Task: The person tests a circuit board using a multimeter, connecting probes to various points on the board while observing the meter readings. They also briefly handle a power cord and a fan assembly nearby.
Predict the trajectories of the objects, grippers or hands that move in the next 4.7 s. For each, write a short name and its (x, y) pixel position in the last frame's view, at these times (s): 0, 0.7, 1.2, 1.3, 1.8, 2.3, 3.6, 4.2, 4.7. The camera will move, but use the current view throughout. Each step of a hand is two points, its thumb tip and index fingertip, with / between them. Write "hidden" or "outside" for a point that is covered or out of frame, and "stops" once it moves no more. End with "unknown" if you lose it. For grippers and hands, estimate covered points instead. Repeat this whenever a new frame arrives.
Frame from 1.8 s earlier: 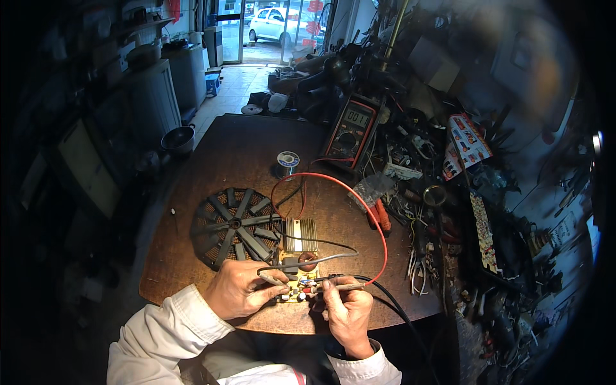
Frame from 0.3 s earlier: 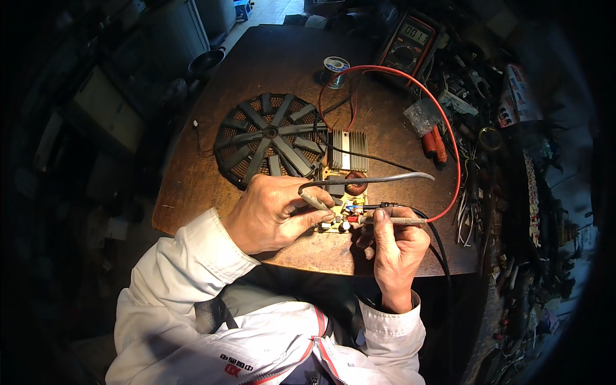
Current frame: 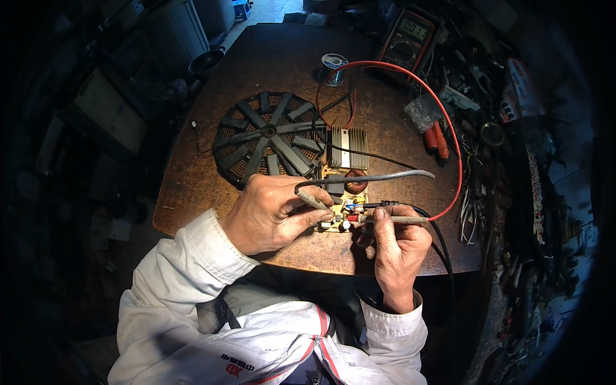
right hand: (378, 211)/(376, 215) (376, 212)/(372, 217) (375, 212)/(371, 217) (374, 211)/(371, 216) (374, 212)/(371, 216) (372, 213)/(370, 218) (368, 214)/(363, 223) (369, 213)/(363, 221) (369, 214)/(367, 218)

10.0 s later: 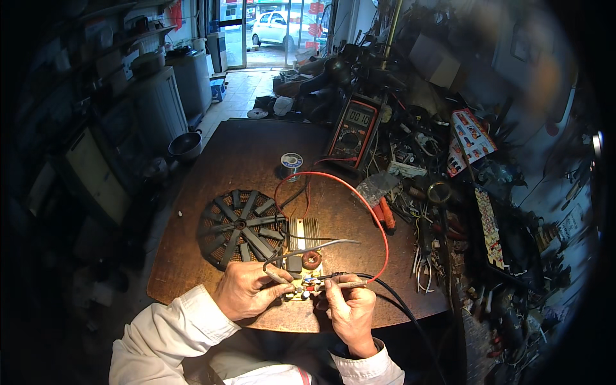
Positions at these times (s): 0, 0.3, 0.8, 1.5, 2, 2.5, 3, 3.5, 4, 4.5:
grey test probe with black lead: (276, 277) (276, 277) (276, 277) (277, 277) (277, 277) (276, 276) (268, 275) (264, 267) (274, 259) (283, 261)

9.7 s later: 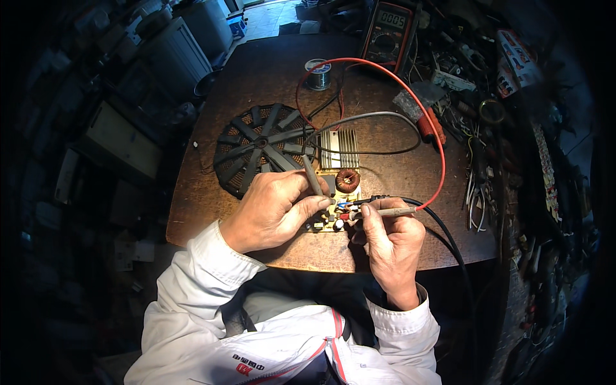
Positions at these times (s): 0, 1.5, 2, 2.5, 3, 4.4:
grey test probe with black lead: (312, 177) (329, 186) (329, 194) (314, 188) (312, 186) (321, 179)

